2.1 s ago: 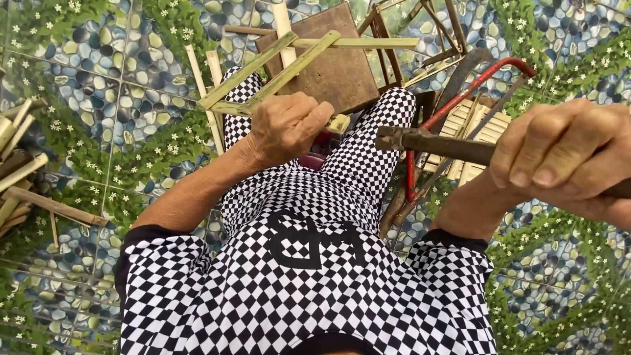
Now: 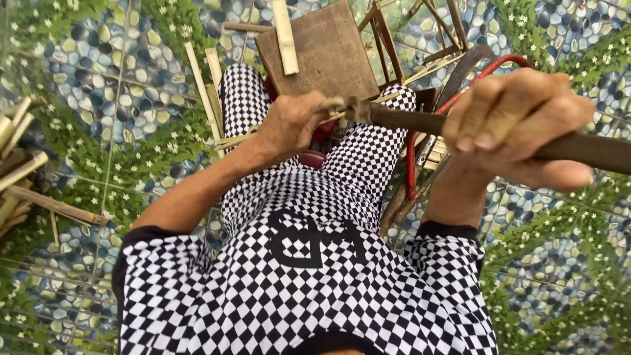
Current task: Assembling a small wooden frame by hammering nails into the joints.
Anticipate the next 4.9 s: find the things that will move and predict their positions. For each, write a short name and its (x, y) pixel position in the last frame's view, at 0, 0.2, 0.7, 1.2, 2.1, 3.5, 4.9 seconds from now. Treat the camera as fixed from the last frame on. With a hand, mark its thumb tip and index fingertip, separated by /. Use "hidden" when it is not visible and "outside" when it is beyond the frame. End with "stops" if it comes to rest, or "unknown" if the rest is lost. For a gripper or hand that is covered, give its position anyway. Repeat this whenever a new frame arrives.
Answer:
bamboo slat frame: (330, 110) (305, 108) (289, 99) (301, 85) (318, 87) (325, 98) (304, 116)
claw hammer with wooden handle: (454, 126) (494, 134) (476, 141) (464, 147) (443, 160) (436, 169) (392, 151)
left hand: (330, 112)/(330, 109) (325, 108)/(320, 110) (321, 109)/(319, 114) (337, 121)/(335, 110) (328, 114)/(331, 97) (335, 124)/(343, 110) (319, 99)/(324, 87)
right hand: (585, 192)/(511, 164) (621, 201)/(598, 190) outside/(574, 185) (551, 175)/(506, 168) (544, 205)/(491, 189) (539, 233)/(477, 195) (372, 138)/(370, 120)

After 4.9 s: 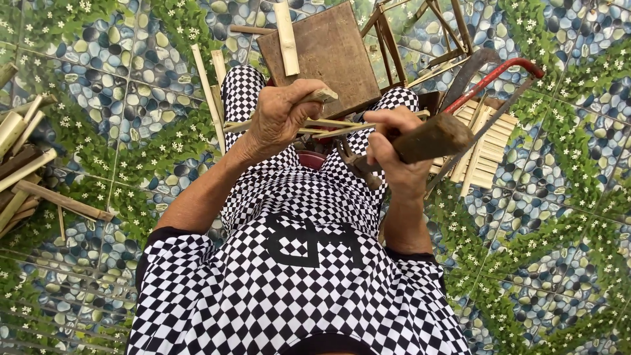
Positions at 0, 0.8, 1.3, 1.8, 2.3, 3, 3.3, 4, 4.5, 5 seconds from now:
bamboo slat frame: (306, 116) (254, 59) (266, 61) (273, 103) (239, 126) (238, 131) (252, 124) (267, 106) (278, 88) (295, 52)
claw hammer with wooden handle: (394, 153) (370, 159) (370, 147) (381, 139) (404, 154) (383, 109) (367, 127) stops
left hand: (321, 100)/(327, 89) (315, 129)/(334, 119) (317, 112)/(322, 105) (311, 88)/(307, 89) (299, 93)/(268, 90) (293, 100)/(265, 89) (305, 103)/(275, 92) (324, 111)/(297, 103) (311, 92)/(287, 38) (303, 83)/(282, 35)
right hand: (374, 140)/(372, 121) (342, 151)/(339, 125) (349, 133)/(348, 116) (373, 116)/(361, 103) (400, 134)/(395, 134) (428, 116)/(410, 107) (394, 141)/(367, 133) (275, 167)/(274, 144) (298, 90)/(288, 93) (336, 43)/(327, 37)

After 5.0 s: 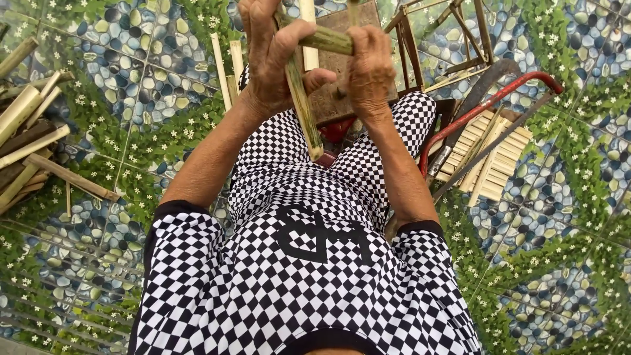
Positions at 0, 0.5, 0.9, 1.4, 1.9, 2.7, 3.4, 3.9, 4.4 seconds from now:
bamboo slat frame: (320, 44) (350, 16) (344, 20) (305, 65) (305, 67) (273, 75) (300, 109) (287, 95) (277, 76)
left hand: (327, 76)/(311, 25) (324, 38)/outside (325, 33)/outside (291, 32)/(273, 5) (290, 23)/(298, 29) (272, 26)/(276, 26) (327, 87)/(325, 78) (301, 59)/(298, 63) (273, 35)/(281, 43)
right hand: (360, 40)/(352, 32) (409, 18)/(424, 1) (390, 30)/(404, 22) (307, 102)/(302, 100) (292, 111)/(281, 107) (313, 139)/(305, 136) (346, 164)/(342, 159) (355, 147)/(354, 143) (353, 107)/(349, 104)

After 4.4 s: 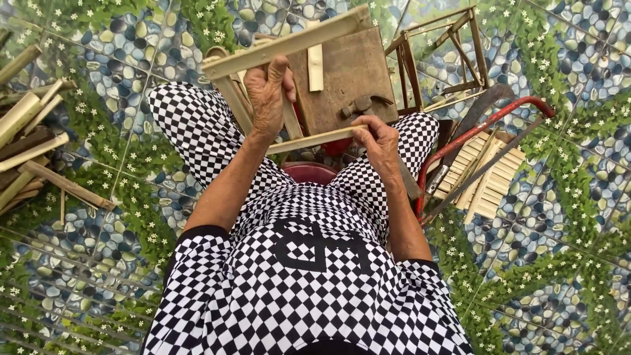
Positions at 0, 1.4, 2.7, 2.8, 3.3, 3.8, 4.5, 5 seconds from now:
bamboo slat frame: (284, 97) (309, 90) (343, 110) (344, 109) (333, 104) (321, 98) (276, 79) (245, 63)
left hand: (282, 60)/(289, 66) (270, 58)/(284, 50) (316, 112)/(322, 116) (316, 110)/(321, 113) (305, 89)/(309, 98) (287, 75)/(297, 85) (249, 52)/(254, 56) (238, 40)/(236, 44)
right hand: (356, 127)/(352, 124) (409, 75)/(398, 75) (426, 5)/(414, 17) (424, 4)/(412, 17) (413, 15)/(402, 31) (403, 7)/(393, 21) (372, 61)/(357, 64) (343, 77)/(337, 68)

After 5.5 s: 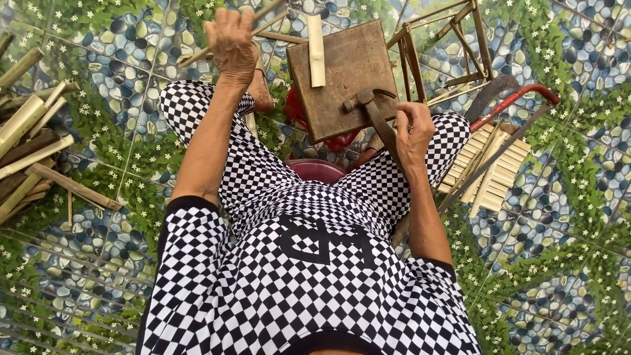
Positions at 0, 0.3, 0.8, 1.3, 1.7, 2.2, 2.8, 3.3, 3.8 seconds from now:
bamboo slat frame: (242, 39) (246, 50) (250, 64) (247, 64) (248, 67) (246, 63) (239, 65) (210, 43) (245, 126)
claw hammer with wooden handle: (386, 135) (386, 135) (389, 137) (370, 141) (355, 92) (338, 90) (327, 82) (345, 67) (346, 81)
left hand: (246, 13)/(249, 19) (265, 36)/(262, 37) (254, 54)/(266, 53) (253, 56)/(261, 53) (254, 56)/(261, 55) (255, 55)/(261, 54) (268, 48)/(256, 49) (263, 6)/(238, 9) (277, 65)/(259, 75)
right hand: (404, 109)/(399, 108) (401, 126)/(403, 122) (377, 134)/(380, 130) (362, 138)/(366, 134) (350, 111)/(361, 99) (337, 107)/(347, 91) (332, 105)/(337, 84) (347, 94)/(354, 76) (344, 101)/(354, 83)

